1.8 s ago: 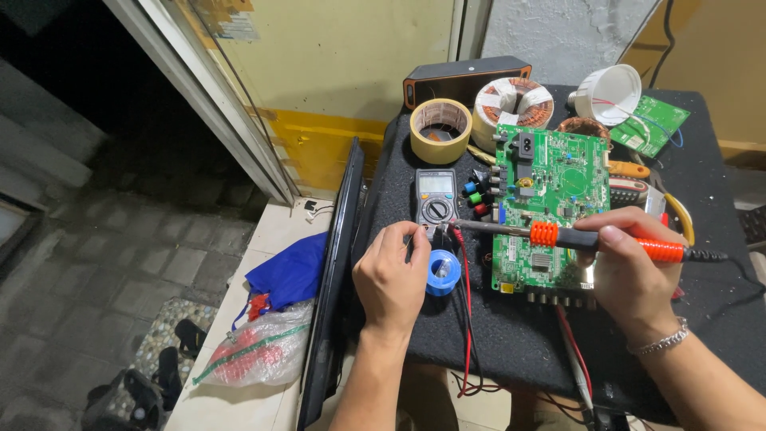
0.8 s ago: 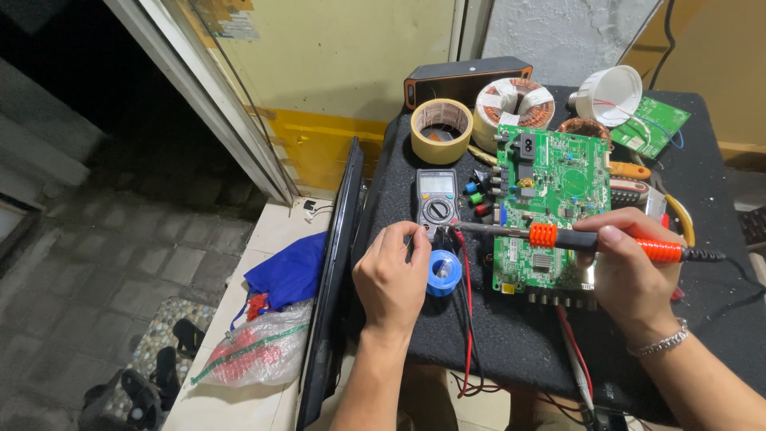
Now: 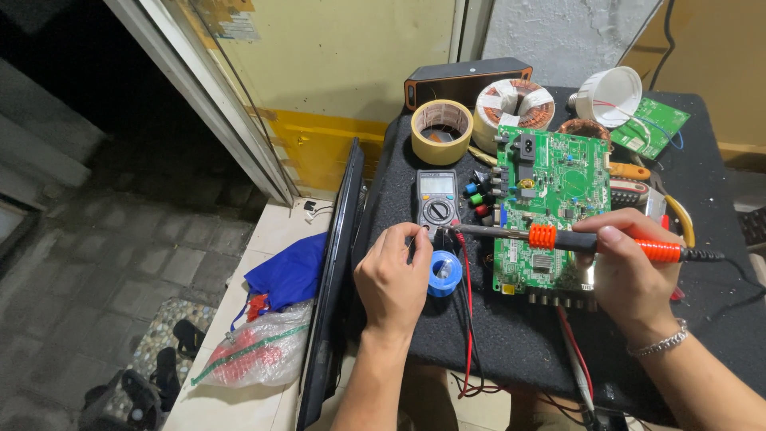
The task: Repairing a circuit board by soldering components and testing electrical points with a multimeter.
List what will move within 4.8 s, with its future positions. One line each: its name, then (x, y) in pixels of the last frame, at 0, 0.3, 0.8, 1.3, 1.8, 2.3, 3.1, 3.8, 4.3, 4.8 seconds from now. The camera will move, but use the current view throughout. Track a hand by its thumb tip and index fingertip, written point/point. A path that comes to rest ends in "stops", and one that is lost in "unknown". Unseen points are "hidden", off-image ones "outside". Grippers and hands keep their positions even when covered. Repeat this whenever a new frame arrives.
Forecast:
orange and black soldering iron: (577, 241) (577, 242) (612, 233) outside (757, 258) (756, 262) (736, 282) (738, 290) stops
left hand: (417, 231)/(417, 236) (416, 231)/(416, 237) (415, 231)/(413, 235) (485, 263)/(481, 263) (556, 280)/(551, 284) (571, 283)/(563, 285) (560, 286)/(553, 291) stops
right hand: (605, 231)/(577, 232) (606, 230)/(577, 230) (647, 222)/(613, 225) outside outside outside (764, 267)/(738, 275) outside/(742, 279) outside/(742, 284) outside/(742, 285)

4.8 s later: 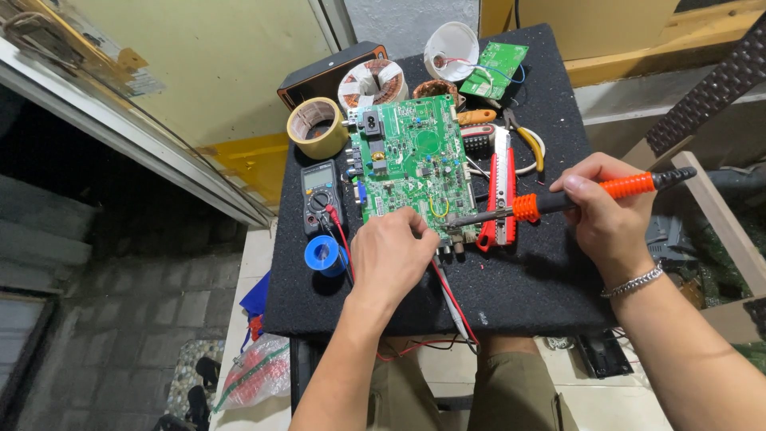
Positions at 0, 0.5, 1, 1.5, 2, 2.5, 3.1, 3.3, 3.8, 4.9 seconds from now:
orange and black soldering iron: (555, 201) (555, 202) (554, 203) (560, 200) (560, 200) (555, 203) (568, 197) (580, 192) (591, 182) (677, 139)
left hand: (422, 237)/(421, 243) (423, 238)/(422, 243) (423, 238)/(422, 243) (423, 238)/(422, 244) (423, 238)/(422, 244) (423, 238)/(422, 244) (423, 239)/(422, 244) (423, 238)/(421, 244) (419, 231)/(416, 238) (416, 219)/(409, 232)
right hand: (569, 178)/(558, 191) (569, 179)/(558, 191) (567, 179)/(557, 193) (576, 176)/(562, 189) (577, 176)/(563, 190) (570, 179)/(558, 193) (589, 177)/(572, 187) (603, 174)/(584, 179) (620, 164)/(599, 173) (740, 129)/(697, 144)

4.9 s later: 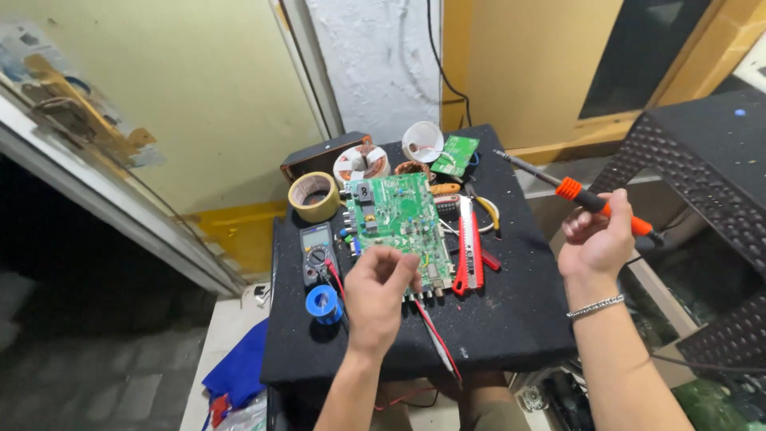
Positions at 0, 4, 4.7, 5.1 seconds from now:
orange and black soldering iron: (589, 200) (528, 237) hidden hidden
left hand: (414, 255)/(408, 266) (410, 302)/(408, 306) (415, 282)/(413, 280) (413, 277)/(411, 287)
right hand: (624, 192)/(601, 203) (547, 225)/(542, 222) (412, 286)/(409, 278) (410, 280)/(410, 279)

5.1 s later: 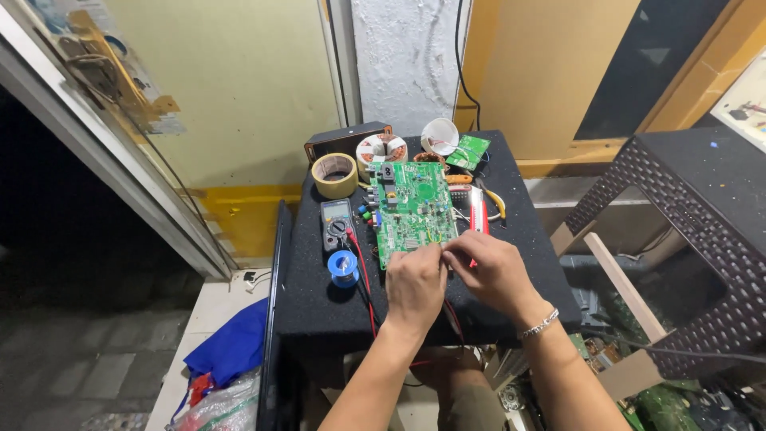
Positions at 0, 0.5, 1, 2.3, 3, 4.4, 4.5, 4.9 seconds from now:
red utility knife: (479, 220) (478, 227) (520, 183) (514, 245) (509, 243) stops
left hand: (443, 254)/(441, 262) (443, 244)/(441, 244) (440, 244)/(435, 246) (444, 241)/(442, 243) stops
right hand: (444, 254)/(443, 252) (482, 219)/(488, 223) (512, 182)/(522, 165) (467, 237)/(466, 238) (463, 235)/(465, 240) stops

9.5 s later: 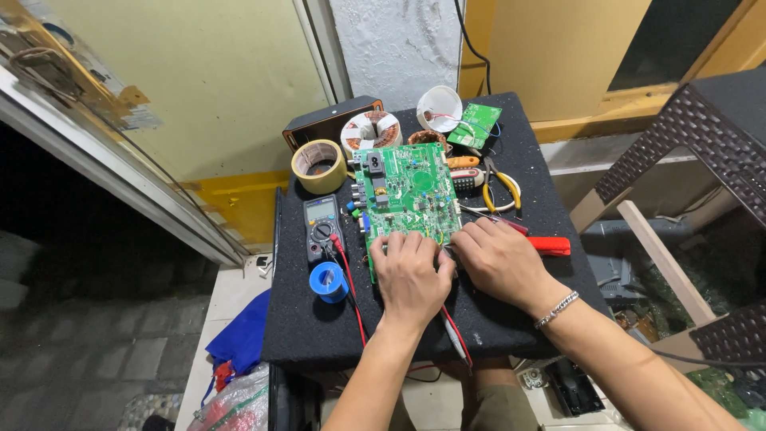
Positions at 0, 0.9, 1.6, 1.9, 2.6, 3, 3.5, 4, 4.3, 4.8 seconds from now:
red utility knife: (513, 245) (516, 241) (523, 238) (518, 242) (516, 241) (516, 237) (517, 232) (535, 238) (534, 239) (514, 234)
left hand: (440, 256)/(434, 258) (439, 255)/(435, 255) (441, 246)/(439, 246) (442, 243)/(440, 244) (440, 244)/(437, 247) (441, 243)/(438, 242) (437, 243)/(429, 244) (442, 247)/(435, 246) stops
right hand: (459, 242)/(465, 248) (463, 239)/(465, 243) (468, 230)/(466, 225) (458, 250)/(455, 226) (458, 257)/(457, 240) (458, 260)/(449, 244) (462, 267)/(456, 248) (481, 231)/(483, 231) (476, 233)/(478, 233) (472, 246)/(469, 250)

